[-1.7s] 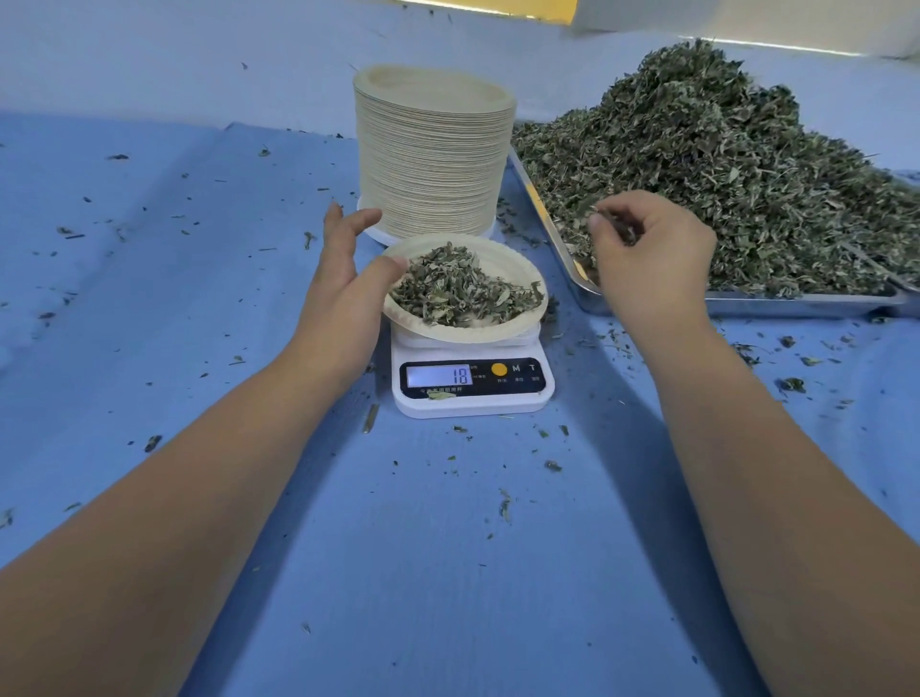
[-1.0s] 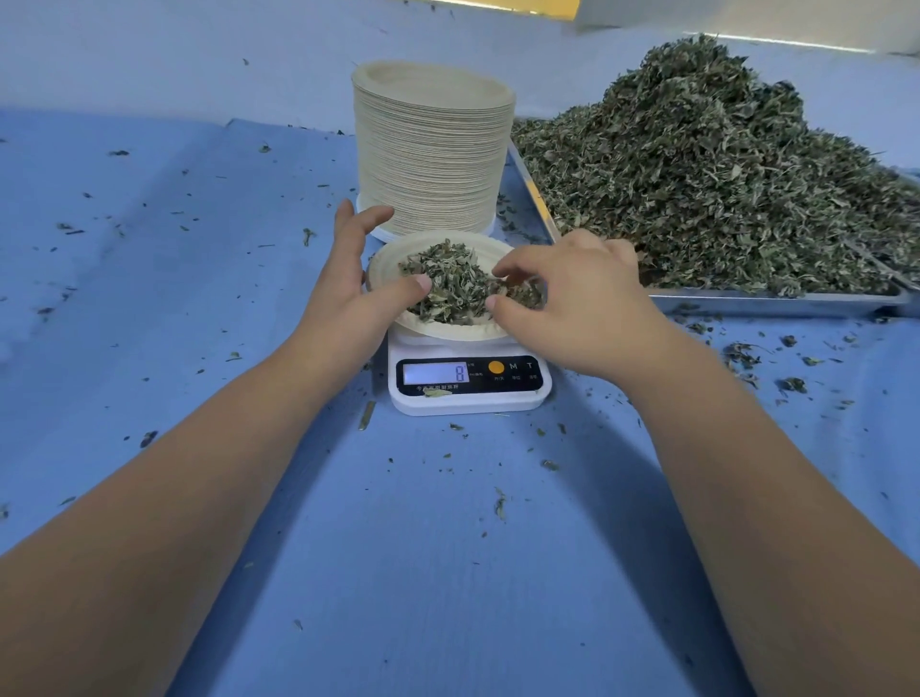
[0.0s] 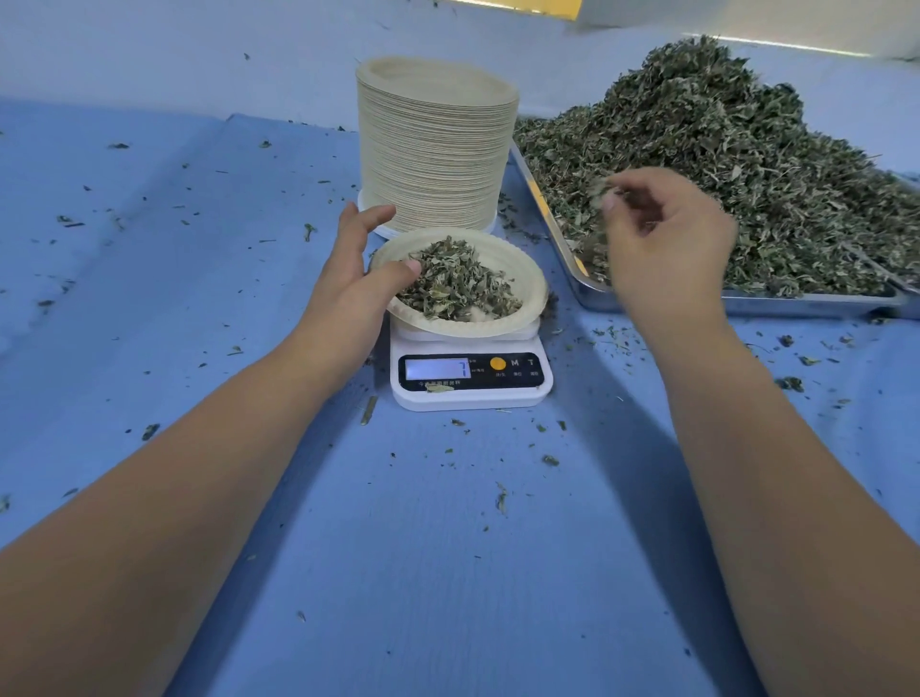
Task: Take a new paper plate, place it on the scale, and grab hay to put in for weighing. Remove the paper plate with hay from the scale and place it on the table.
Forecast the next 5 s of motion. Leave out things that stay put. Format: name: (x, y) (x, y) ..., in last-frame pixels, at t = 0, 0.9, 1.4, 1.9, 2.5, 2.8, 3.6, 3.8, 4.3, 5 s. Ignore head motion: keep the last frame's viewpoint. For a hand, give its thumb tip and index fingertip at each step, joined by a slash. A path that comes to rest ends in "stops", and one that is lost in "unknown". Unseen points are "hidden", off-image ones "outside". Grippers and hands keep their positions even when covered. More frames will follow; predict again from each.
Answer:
paper plate with hay: (460, 283) (430, 275) (27, 261) outside outside outside outside stops
left hand: (415, 263)/(403, 201) (357, 241)/(374, 237) outside outside outside outside outside outside (247, 183)/(264, 129) (458, 116)/(470, 124)
right hand: (609, 196)/(601, 181) (485, 265)/(490, 288) (31, 331)/(90, 292) outside outside outside outside outside (341, 254)/(324, 172) (525, 277)/(516, 230)

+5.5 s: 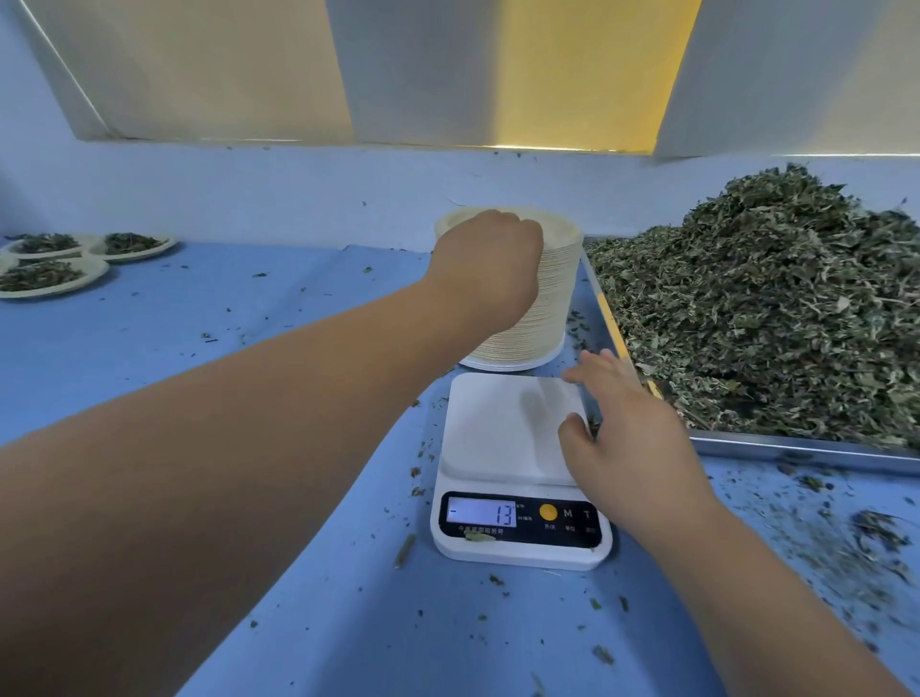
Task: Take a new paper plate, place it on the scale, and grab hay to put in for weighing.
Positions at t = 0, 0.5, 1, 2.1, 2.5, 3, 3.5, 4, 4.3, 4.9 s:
beige paper plate: (509, 226) (515, 227) (516, 219) (508, 221) (519, 331) (524, 404) (514, 421) stops
left hand: (508, 252)/(518, 256) (494, 245)/(502, 251) (490, 239)/(509, 232) (463, 229)/(476, 223) (419, 351)/(440, 323) (435, 405)/(443, 370) (410, 408)/(418, 372) (404, 396)/(430, 382) (404, 394)/(430, 381) (421, 380)/(447, 371)
right hand: (579, 420)/(563, 376) (572, 421)/(555, 382) (569, 423)/(552, 387) (573, 422)/(556, 385) (596, 391)/(612, 334) (602, 419)/(586, 347) (625, 452)/(588, 351) (635, 403)/(649, 396) (631, 402)/(660, 432) (627, 407)/(665, 438)

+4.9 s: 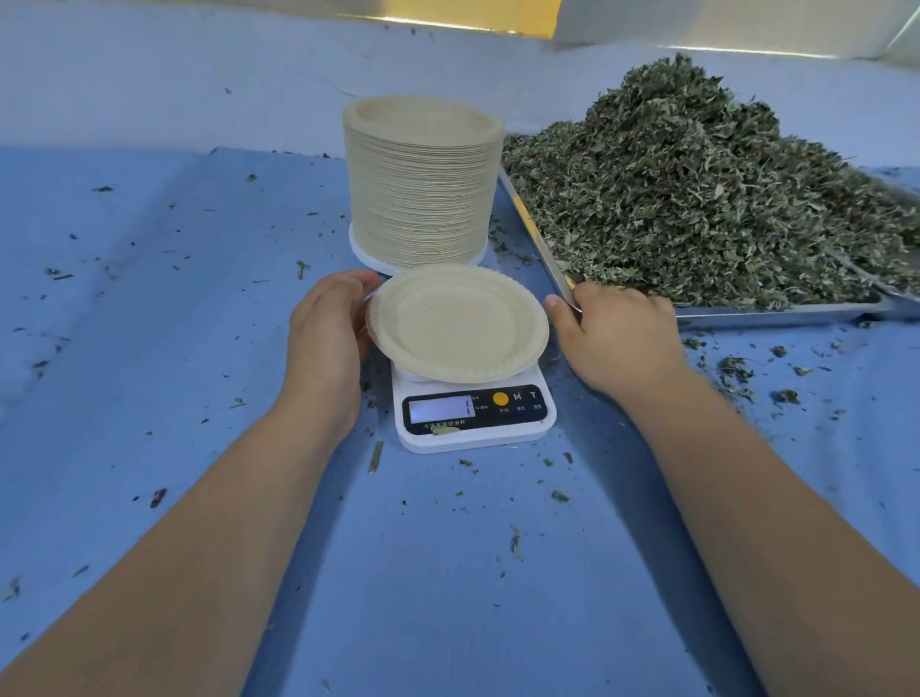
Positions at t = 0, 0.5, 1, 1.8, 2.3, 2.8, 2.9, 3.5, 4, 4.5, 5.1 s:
handful of hay: hidden hidden hidden (590, 290) (604, 268) (558, 226) (500, 256) (465, 326) stops
right hand: (554, 298)/(586, 322) (548, 239)/(571, 247) (545, 215)/(563, 241) (525, 270)/(559, 284) (569, 241)/(596, 285) (520, 163)/(539, 238) (463, 194)/(488, 262) (509, 175)/(478, 185) (454, 221)/(430, 206) (541, 240)/(528, 242) (591, 268)/(616, 287)

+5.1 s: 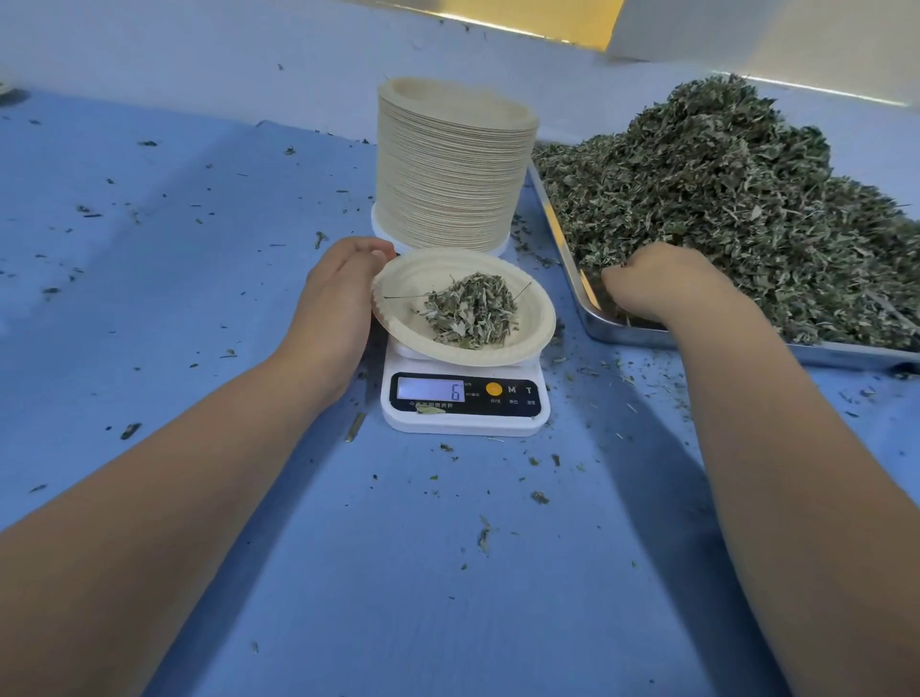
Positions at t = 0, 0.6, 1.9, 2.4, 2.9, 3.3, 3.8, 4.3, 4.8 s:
small bunch of hay: hidden hidden (617, 294) (615, 258) (442, 232) (427, 286) stops
left hand: (375, 267)/(402, 256) (374, 269)/(398, 257) (375, 272)/(396, 256) (375, 272)/(399, 258) (368, 264)/(391, 255) (381, 262)/(413, 245) (406, 265)/(439, 246) (389, 262)/(416, 245) (387, 259)/(410, 248)
right hand: (611, 276)/(636, 300) (630, 279)/(637, 291) (566, 257)/(597, 288) (595, 229)/(610, 280) (405, 226)/(428, 247) (538, 226)/(537, 249) (605, 276)/(596, 284) (562, 227)/(582, 268) (588, 248)/(584, 274)

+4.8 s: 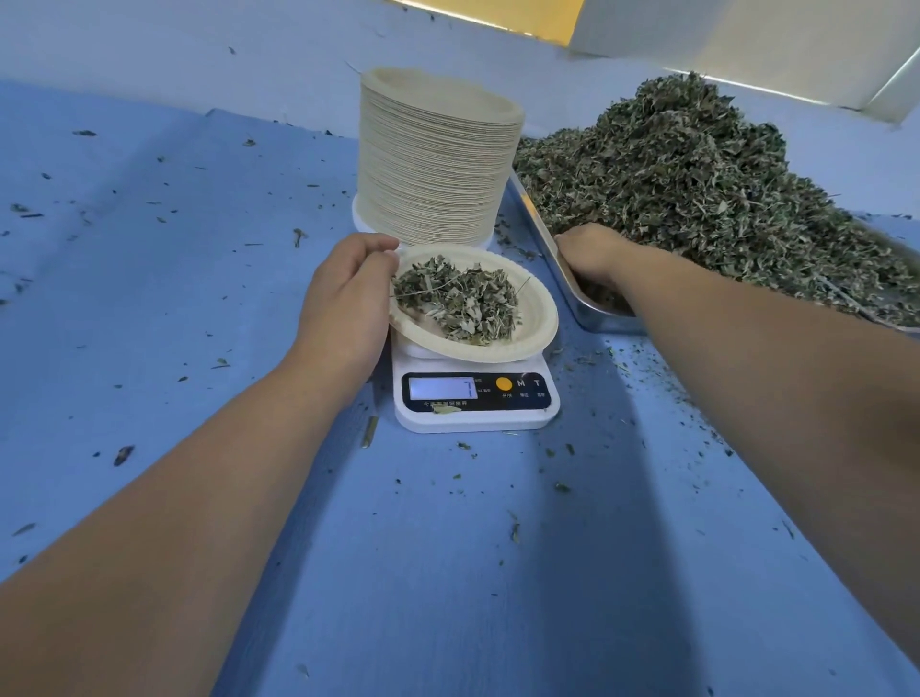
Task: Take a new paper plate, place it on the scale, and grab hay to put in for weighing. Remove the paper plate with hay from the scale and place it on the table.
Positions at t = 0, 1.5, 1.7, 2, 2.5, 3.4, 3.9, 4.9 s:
beige paper plate: (471, 302) outside outside outside outside outside outside outside
handful of hay: (476, 303) outside outside outside outside outside outside outside
small bunch of hay: (424, 283) outside outside outside outside outside outside outside
left hand: (390, 255)/(409, 244) outside outside outside outside outside outside outside
right hand: (571, 239)/(569, 265) outside outside outside outside outside outside outside

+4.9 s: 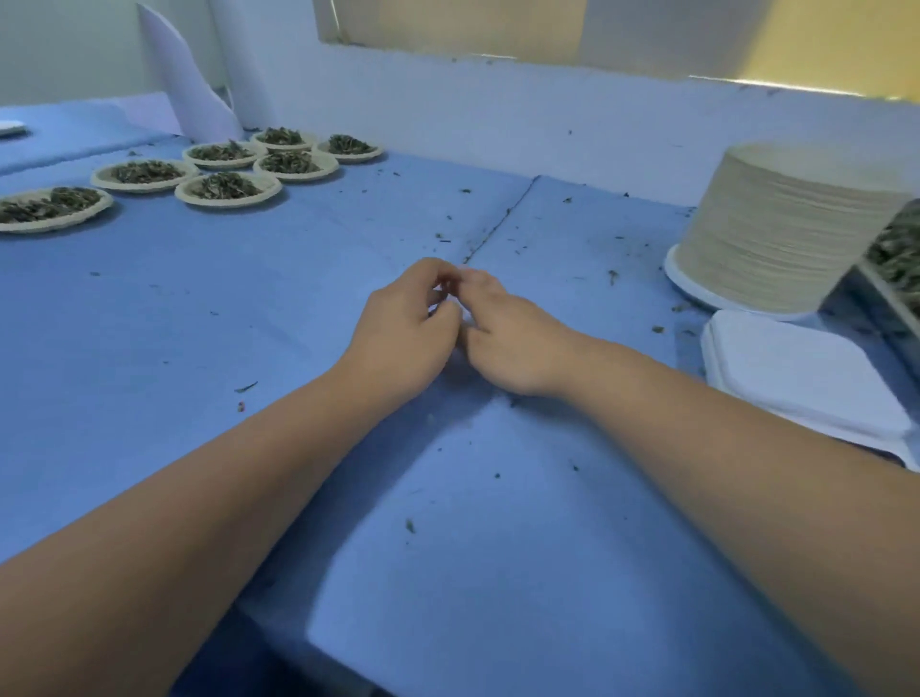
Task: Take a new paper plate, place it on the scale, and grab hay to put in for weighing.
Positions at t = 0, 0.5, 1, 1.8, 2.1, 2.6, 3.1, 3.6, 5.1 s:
beige paper plate: hidden (822, 167) (822, 167) (840, 167) (871, 149) (885, 243) (826, 350) (804, 364) (804, 364)
left hand: (441, 305)/(468, 283) (769, 268)/(801, 238) (792, 195)/(829, 185) (811, 189)/(884, 162) (797, 160)/(823, 154) (755, 264)/(812, 245) (720, 321)/(754, 296) (648, 325)/(682, 296) (715, 305)/(730, 309)
right hand: (448, 317)/(436, 287) (903, 360)/(909, 298) outside outside/(908, 353) outside/(908, 351) outside (907, 390)/outside outside outside

